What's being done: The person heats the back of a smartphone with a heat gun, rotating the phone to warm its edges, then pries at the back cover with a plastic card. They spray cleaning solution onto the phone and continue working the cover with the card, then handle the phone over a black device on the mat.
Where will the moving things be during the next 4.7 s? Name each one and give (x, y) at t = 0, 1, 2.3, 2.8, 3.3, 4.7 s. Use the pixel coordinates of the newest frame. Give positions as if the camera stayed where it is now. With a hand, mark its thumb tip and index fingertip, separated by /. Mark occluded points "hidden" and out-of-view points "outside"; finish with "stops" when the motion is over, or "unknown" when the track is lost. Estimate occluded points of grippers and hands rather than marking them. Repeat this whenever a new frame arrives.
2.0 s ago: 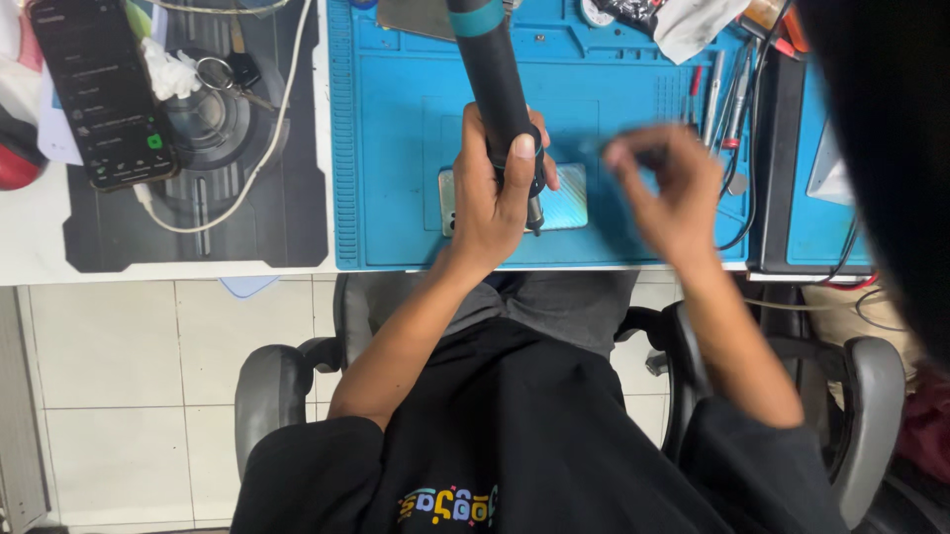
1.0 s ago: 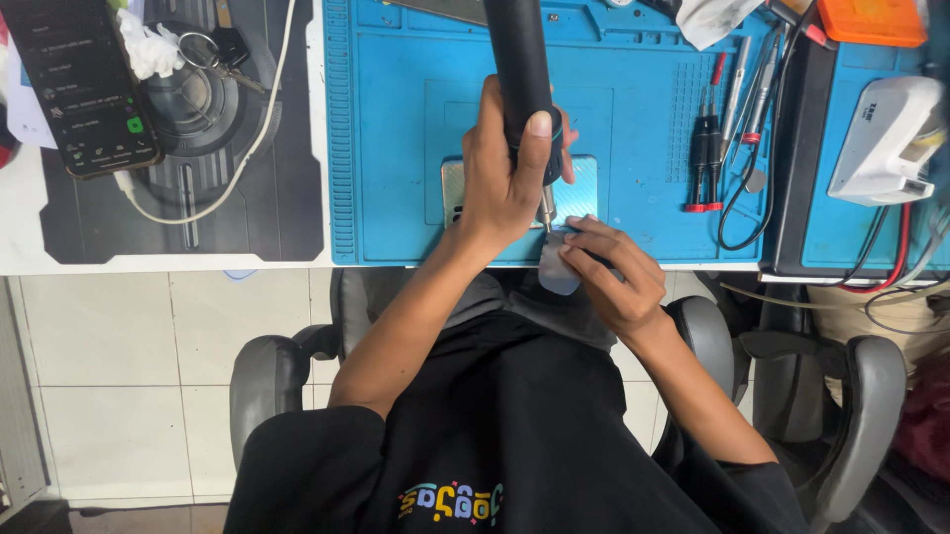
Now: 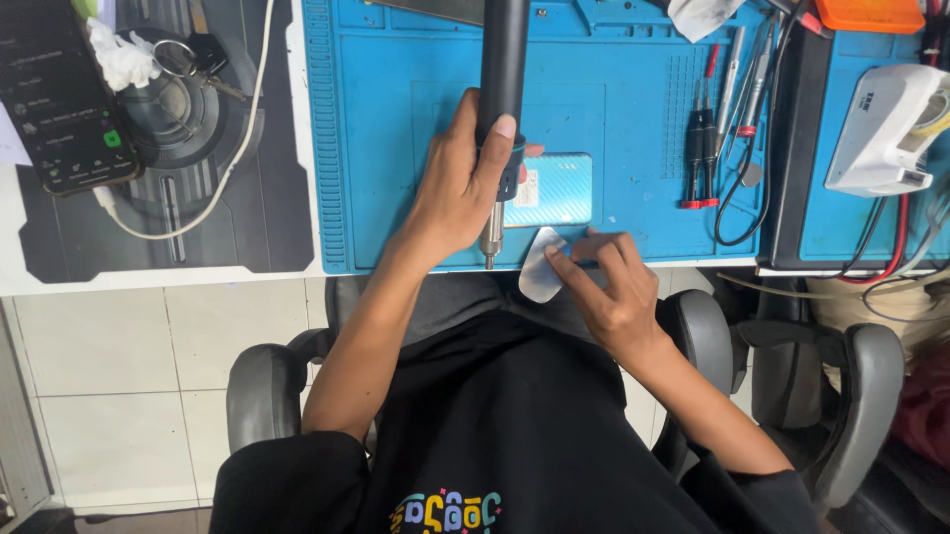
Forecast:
left hand: (510, 122)/(513, 109) (514, 129)/(510, 122) (518, 133)/(511, 125) stops
right hand: (569, 267)/(550, 245) (582, 256)/(550, 241) (576, 273)/(552, 237) (579, 272)/(554, 232) (571, 271)/(552, 230) (548, 279)/(536, 253)

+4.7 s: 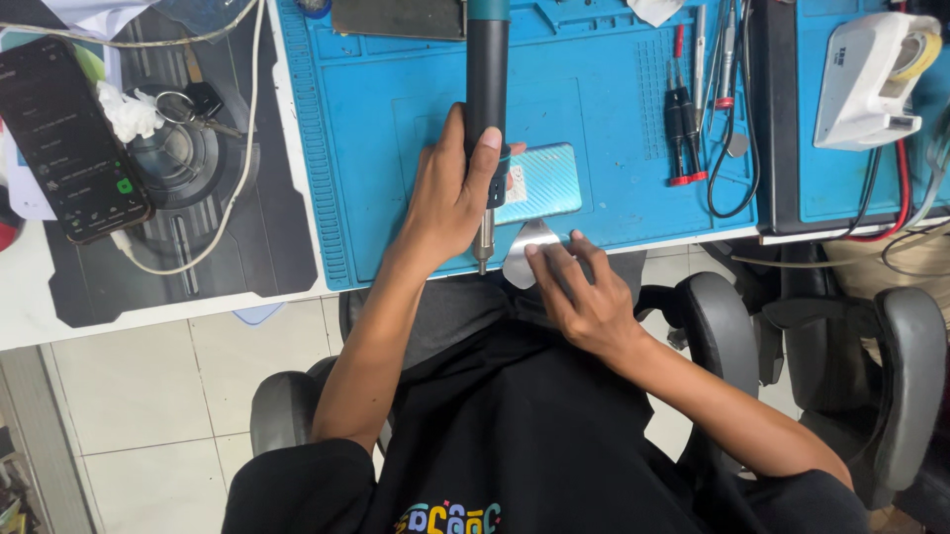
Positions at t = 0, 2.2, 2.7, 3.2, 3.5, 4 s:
iridescent teal smartphone: (520, 184) (508, 181) (503, 185) (551, 156) (565, 129) (564, 202)
thin metal pry blade: (528, 255) (533, 248) (533, 248) (574, 233) (628, 196) hidden
left hand: (496, 129)/(494, 128) (492, 218)/(467, 115) (462, 235)/(436, 122) (573, 189)/(521, 83) (563, 166)/(503, 75) (458, 255)/(493, 175)
right hand: (550, 270)/(533, 244) outside unknown

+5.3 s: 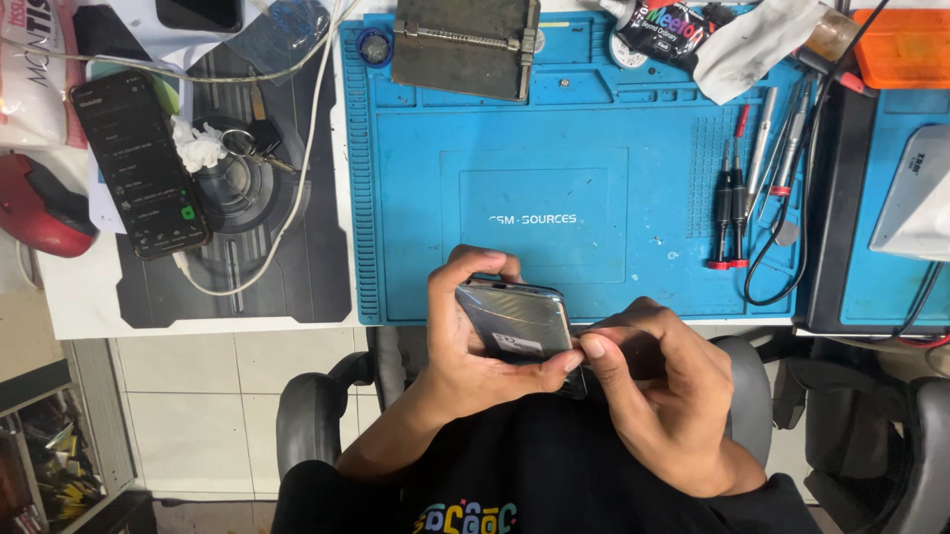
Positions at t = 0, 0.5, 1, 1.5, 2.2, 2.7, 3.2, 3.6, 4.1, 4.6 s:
iridescent teal smartphone: (517, 323) (514, 328) (514, 320) (509, 315) (487, 272) (494, 283) (507, 281) (514, 280) (522, 279) (528, 275)
thin metal pry blade: (580, 363) (576, 365) hidden hidden (529, 224) (555, 246) (573, 246) (579, 245) (588, 244) (592, 239)
left hand: (578, 360)/(496, 256) (571, 364)/(497, 264) (563, 343)/(488, 248) (561, 335)/(486, 252) (477, 246)/(466, 184) (499, 257)/(492, 191) (516, 257)/(510, 195) (525, 256)/(519, 197) (536, 252)/(531, 196) (541, 248)/(533, 193)
right hand: (591, 337)/(603, 337) (578, 339)/(596, 337) (588, 335)/(592, 333) (574, 323)/(581, 322) (768, 6)/outside (749, 0)/outside outside outside outside outside

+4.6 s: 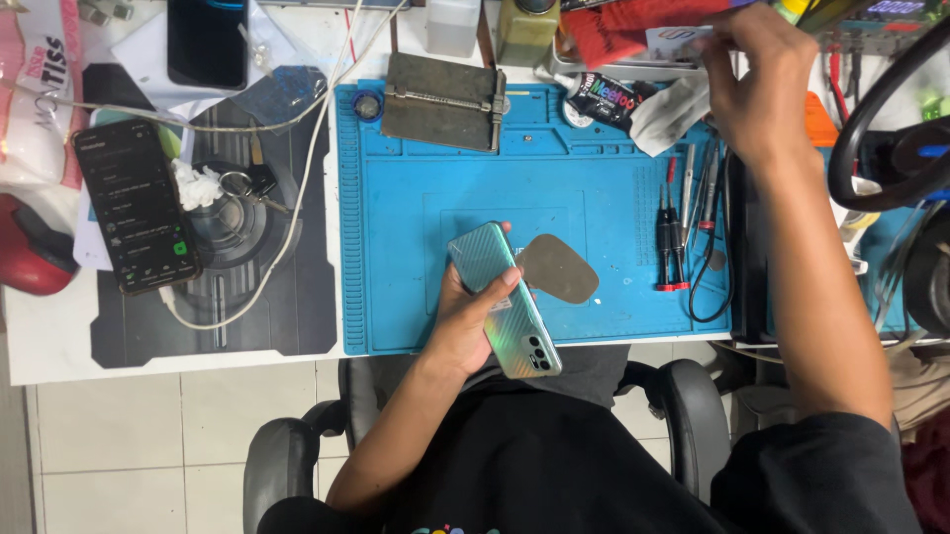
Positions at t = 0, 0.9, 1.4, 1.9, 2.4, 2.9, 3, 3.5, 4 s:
iridescent teal smartphone: (505, 301) (499, 308) (506, 326) (493, 309) (482, 303) (477, 298) (473, 299) (471, 298) (467, 330)
thin metal pry blade: (558, 268) (583, 301) (592, 328) (573, 292) hidden hidden hidden hidden hidden
white printed plastic card: (678, 42) (616, 250) (596, 293) (585, 273) (565, 279) (553, 266) (549, 264) (553, 268) (549, 299)
left hand: (516, 275)/(506, 229) (535, 309)/(516, 234) (548, 330)/(539, 259) (534, 303)/(512, 251) (515, 287)/(489, 242) (490, 278)/(478, 238) (484, 273)/(473, 225) (487, 276)/(480, 210) (471, 300)/(480, 265)
right hand: (711, 38)/(719, 28) (628, 258)/(630, 240) (620, 301)/(596, 292) (590, 304)/(576, 250) (703, 176)/(708, 170) (684, 62)/(688, 44) (681, 69)/(685, 47) (574, 216)/(565, 202) (525, 310)/(529, 313)

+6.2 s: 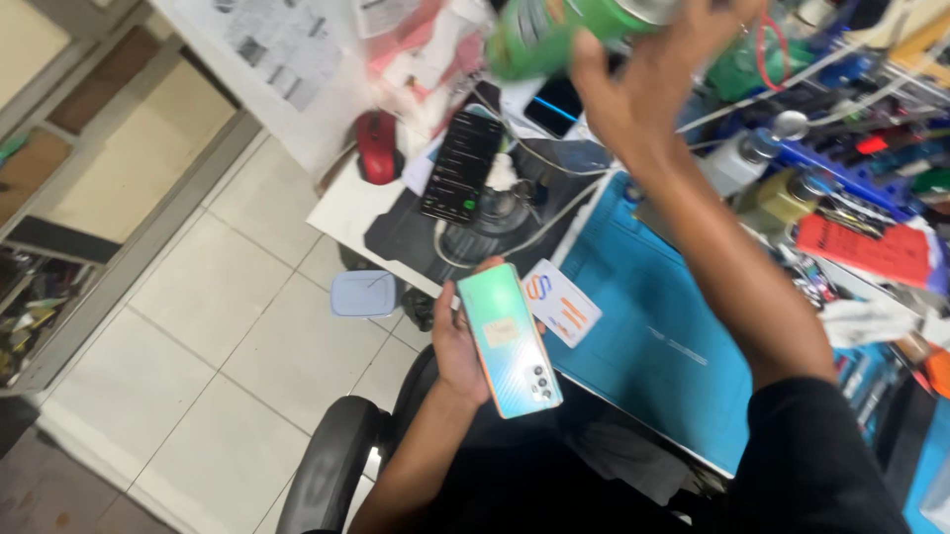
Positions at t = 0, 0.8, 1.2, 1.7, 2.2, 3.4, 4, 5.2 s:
iridescent teal smartphone: (509, 340) (691, 395) (688, 388) (635, 369) (639, 380) (642, 412) (626, 415) (615, 411)
white printed plastic card: (560, 303) (766, 391) (759, 384) (699, 363) (710, 386) (703, 402) (705, 393) (706, 366)
green cleaner spray can: hidden outside (800, 517) (875, 371) stops
left hand: (451, 282)/(503, 258) (668, 312)/(735, 329) (663, 307)/(726, 322) (600, 294)/(659, 293) (618, 298)/(676, 320) (624, 333)/(670, 366) (639, 343)/(669, 386) (647, 342)/(681, 405)

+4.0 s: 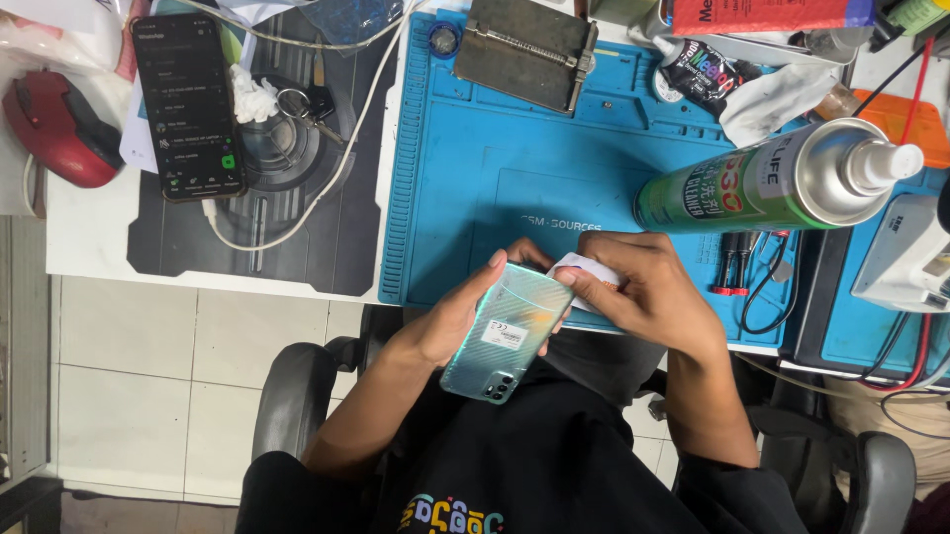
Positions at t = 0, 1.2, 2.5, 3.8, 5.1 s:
iridescent teal smartphone: (506, 334) (501, 327) (528, 294) (505, 274) (459, 222)
white printed plastic card: (585, 274) (570, 251) (589, 207) (623, 247) (571, 278)
green cleaner spray can: (764, 181) (764, 181) (688, 322) (799, 166) (775, 171)
left hand: (494, 248)/(549, 276) (509, 238)/(572, 287) (510, 212)/(584, 239) (536, 223)/(565, 242) (372, 276)/(462, 146)
right hand: (563, 276)/(582, 279) (538, 261)/(556, 256) (655, 320)/(636, 212) (734, 177)/outside (563, 253)/(563, 246)

